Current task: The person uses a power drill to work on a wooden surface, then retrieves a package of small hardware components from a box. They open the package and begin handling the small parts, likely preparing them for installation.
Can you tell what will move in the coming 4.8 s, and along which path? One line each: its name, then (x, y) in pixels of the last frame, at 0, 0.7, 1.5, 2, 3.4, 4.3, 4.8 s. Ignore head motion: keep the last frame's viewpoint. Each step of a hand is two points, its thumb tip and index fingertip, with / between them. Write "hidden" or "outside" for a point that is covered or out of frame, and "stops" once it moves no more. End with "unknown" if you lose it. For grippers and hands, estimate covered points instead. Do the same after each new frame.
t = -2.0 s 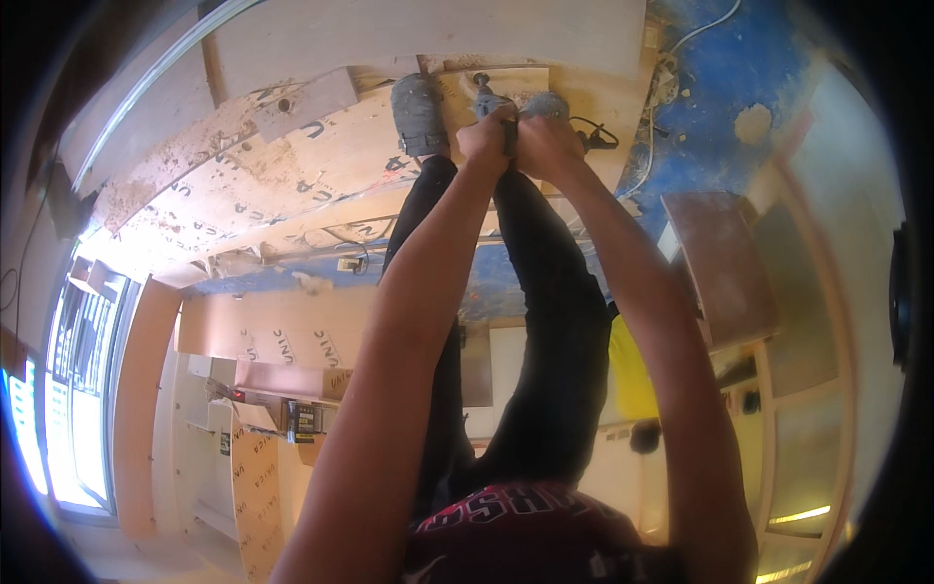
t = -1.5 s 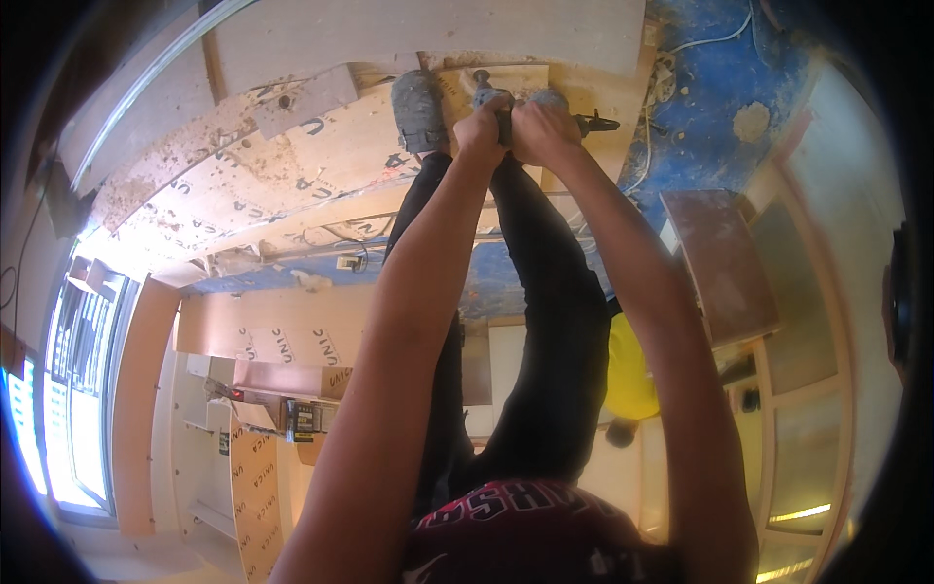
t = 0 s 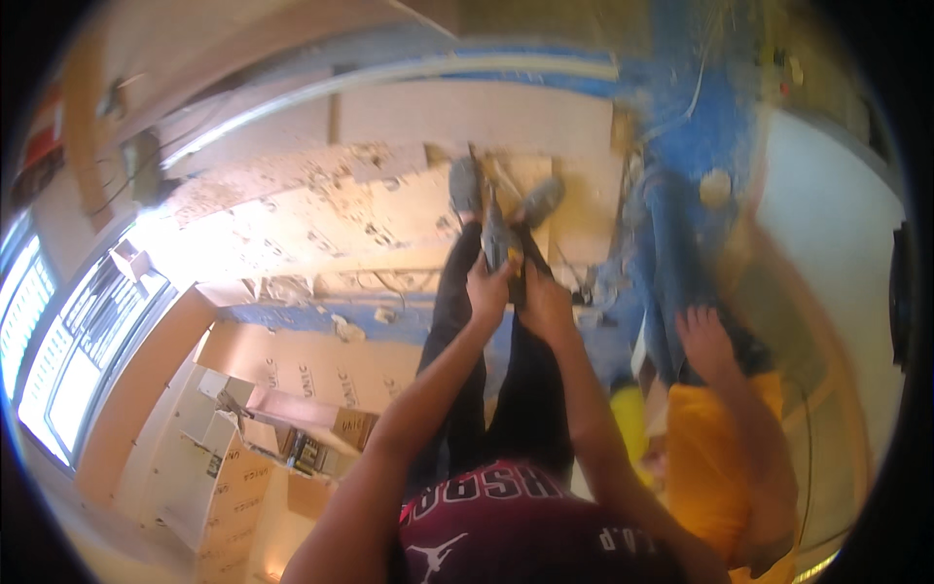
grey corded power drill: (499, 245) (512, 258) (544, 186) hidden (292, 464) (198, 457) (182, 431)
wide-headed Forstner boring bit: (489, 172) (493, 166) hidden hidden (273, 474) (171, 459) (149, 415)
left hand: (517, 259)/(503, 251) (543, 301)/(493, 259) (306, 357)/(321, 350) (461, 340)/(476, 326) (286, 470)/(285, 455) (184, 461)/(191, 444) (167, 433)/(177, 418)
right hand: (528, 299)/(532, 259) (539, 328)/(549, 282) (568, 230)/(571, 199) (332, 135)/(336, 121) (266, 254)/(272, 239) (107, 79)/(105, 75) (92, 73)/(97, 66)

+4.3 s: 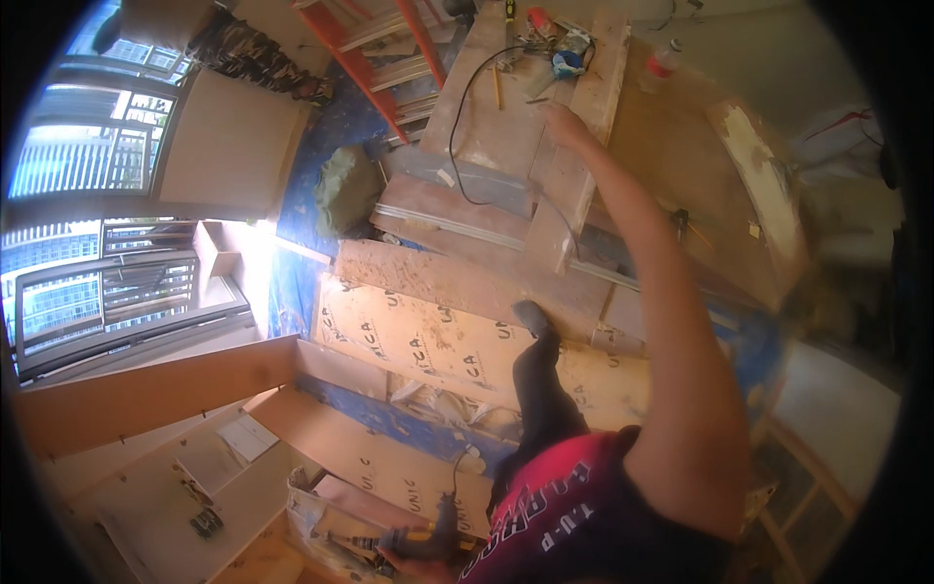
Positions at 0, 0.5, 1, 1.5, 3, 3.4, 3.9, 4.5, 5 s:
grey corded power drill: (416, 546) (430, 517) (434, 516) (421, 526) (495, 498) (425, 493) (496, 508) (582, 464) (635, 388)
wide-headed Forstner boring bit: (339, 539) (349, 481) (358, 485) (312, 498) (414, 444) (333, 441) (390, 440) (578, 346) (653, 259)
metal chuck key: hidden hidden hidden (506, 451) (605, 451) (633, 381) (512, 505) (617, 430) (651, 284)
left hand: (379, 548)/(397, 530) (395, 514)/(413, 500) (401, 520)/(418, 497) (369, 529)/(405, 498) (444, 485)/(480, 462) (373, 477)/(404, 458) (441, 499)/(479, 466) (568, 441)/(583, 397) (652, 343)/(640, 324)
right hand: (548, 122)/(539, 110) (552, 99)/(550, 96) (657, 196)/(659, 190) (517, 455)/(514, 434) (599, 453)/(598, 447) (627, 373)/(624, 384) (531, 514)/(524, 497) (630, 425)/(619, 426) (658, 268)/(651, 297)

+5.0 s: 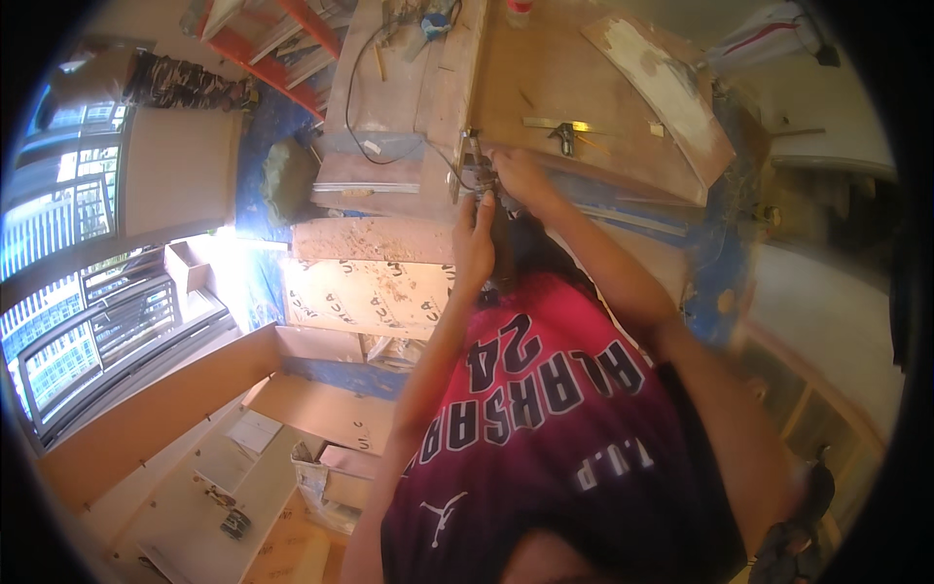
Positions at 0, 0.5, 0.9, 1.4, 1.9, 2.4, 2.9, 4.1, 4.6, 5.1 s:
grey corded power drill: (496, 241) (511, 186) (507, 163) (503, 154) (506, 161) (511, 160) (507, 151) (511, 166) (518, 163) (520, 165)
wide-headed Forstner boring bit: (473, 143) (505, 102) (520, 88) (513, 82) (509, 88) (502, 89) (500, 80) (502, 95) stops
metal chuck key: (489, 164) (511, 128) (519, 125) (511, 121) (511, 125) (509, 115) (511, 103) (519, 126) (520, 125) (521, 117)
left hand: (488, 199)/(489, 195) (509, 139)/(503, 150) (513, 120)/(508, 137) (508, 115)/(502, 132) (506, 118)/(502, 134) (501, 115)/(504, 132) (501, 110)/(503, 120) (507, 125)/(519, 139) (507, 122)/(522, 134) (514, 120)/(525, 131)
right hand: (490, 150)/(493, 173) (512, 112)/(515, 139) (517, 111)/(514, 124) (513, 105)/(504, 122) (510, 109)/(504, 124) (504, 99)/(509, 120) (521, 109)/(512, 104) (525, 131)/(520, 131) (526, 126)/(517, 115) (525, 116)/(522, 114)

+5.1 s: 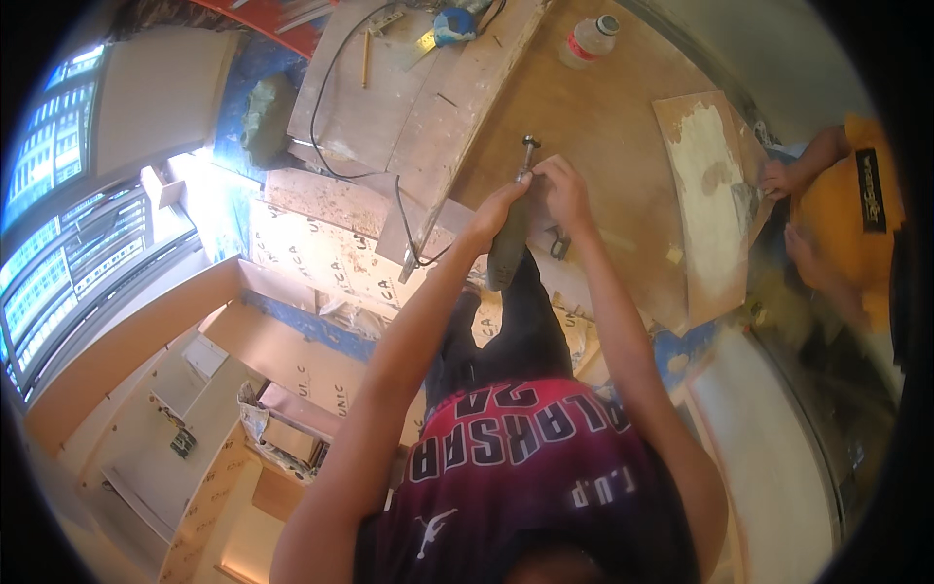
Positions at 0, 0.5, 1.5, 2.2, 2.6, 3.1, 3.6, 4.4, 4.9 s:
grey corded power drill: (508, 241) (501, 233) (424, 159) (409, 140) (412, 142) (433, 244) (416, 350) (379, 407) (384, 397)
wide-headed Forstner boring bit: (530, 149) (516, 143) (417, 72) (429, 65) (427, 73) stops
metal chuck key: (537, 172) (558, 179) hidden hidden hidden hidden hidden hidden hidden
slim drill bit: hidden hidden hidden hidden hidden (540, 149) (388, 307) (329, 367) (322, 359)
left hand: (524, 182)/(533, 193) (530, 190)/(513, 184) (430, 95)/(438, 117) (416, 83)/(431, 106) (413, 86)/(432, 105) (432, 182)/(448, 180) (422, 320)/(418, 278) (342, 390)/(347, 343) (325, 368)/(342, 327)
right hand: (542, 174)/(539, 169) (559, 179)/(554, 174) (540, 174)/(549, 178) (538, 179)/(542, 175) (549, 176)/(550, 172) (544, 155)/(538, 152) (395, 306)/(380, 283) (331, 371)/(323, 348) (318, 363)/(309, 338)

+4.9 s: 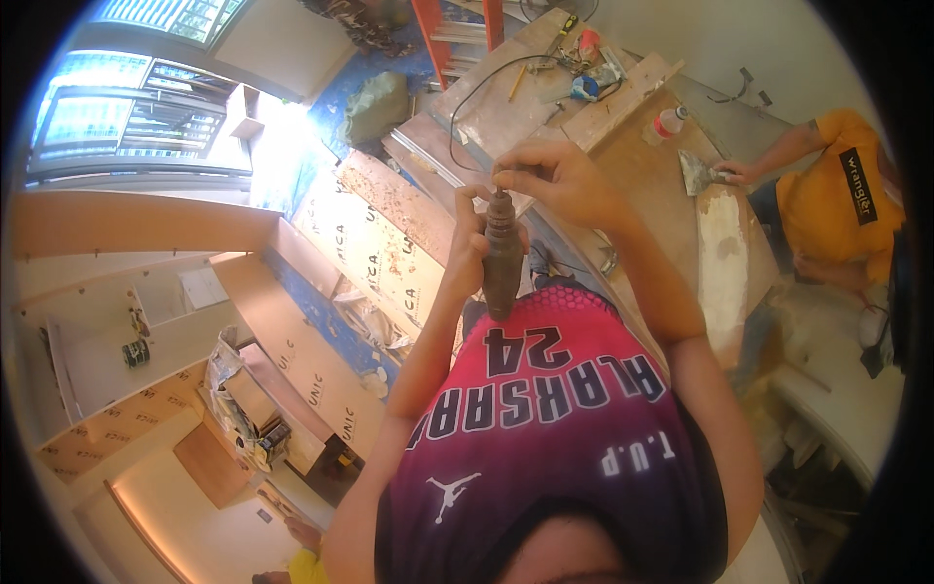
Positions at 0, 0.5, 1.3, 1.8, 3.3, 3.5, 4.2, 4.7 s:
metal chuck key: hidden hidden hidden hidden (493, 173) (486, 182) (486, 184) (484, 192)
slim drill bit: (499, 187) (492, 177) (498, 169) (498, 158) (472, 170) (461, 168) (453, 164) (452, 169)
left hand: (482, 207)/(494, 197) (474, 205)/(486, 192) (482, 194)/(496, 189) (494, 198)/(501, 183) (459, 205)/(476, 172) (468, 216)/(472, 174) (435, 204)/(465, 177) (456, 211)/(469, 178)
right hand: (504, 182)/(494, 171) (498, 174)/(492, 168) (505, 164)/(499, 157) (504, 163)/(500, 156) (528, 173)/(507, 162) (512, 188)/(497, 176) (513, 199)/(498, 184) (495, 196)/(490, 192)

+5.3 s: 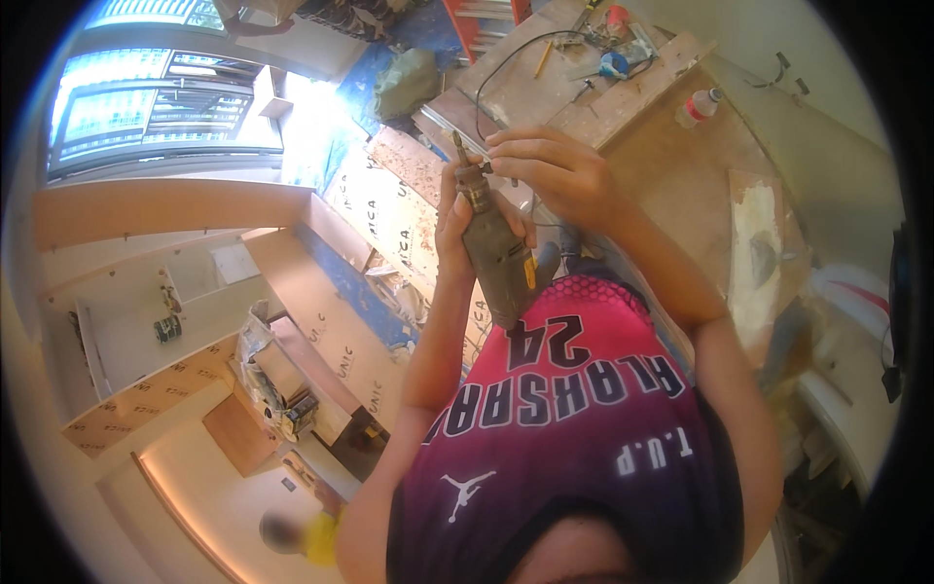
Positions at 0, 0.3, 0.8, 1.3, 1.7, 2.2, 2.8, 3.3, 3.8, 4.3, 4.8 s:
grey corded power drill: (498, 257) (501, 256) (502, 263) (497, 263) (495, 261) (486, 260) (497, 262) (477, 265) (418, 290) (404, 359) (410, 416)
metal chuck key: (487, 166) (492, 174) (497, 172) (497, 209) (506, 201) (487, 188) (485, 189) (472, 209) (504, 229) (491, 289) (463, 338)
slim drill bit: (458, 143) (461, 146) (470, 147) (469, 158) (468, 153) (459, 150) (463, 159) (447, 165) (335, 211) (315, 321) hidden
left hand: (455, 196)/(477, 159) (457, 200)/(481, 161) (462, 197)/(488, 164) (454, 197)/(490, 165) (467, 198)/(496, 167) (456, 193)/(476, 164) (472, 195)/(472, 180) (444, 203)/(463, 191) (339, 245)/(369, 220) (327, 348)/(335, 322) (340, 424)/(342, 402)
right hand: (523, 173)/(504, 162) (524, 186)/(509, 170) (524, 193)/(511, 176) (517, 215)/(500, 200) (492, 215)/(503, 199) (492, 219)/(498, 204) (488, 183)/(489, 191) (476, 208)/(476, 202) (507, 229)/(501, 223) (484, 285)/(489, 287) (472, 345)/(469, 338)

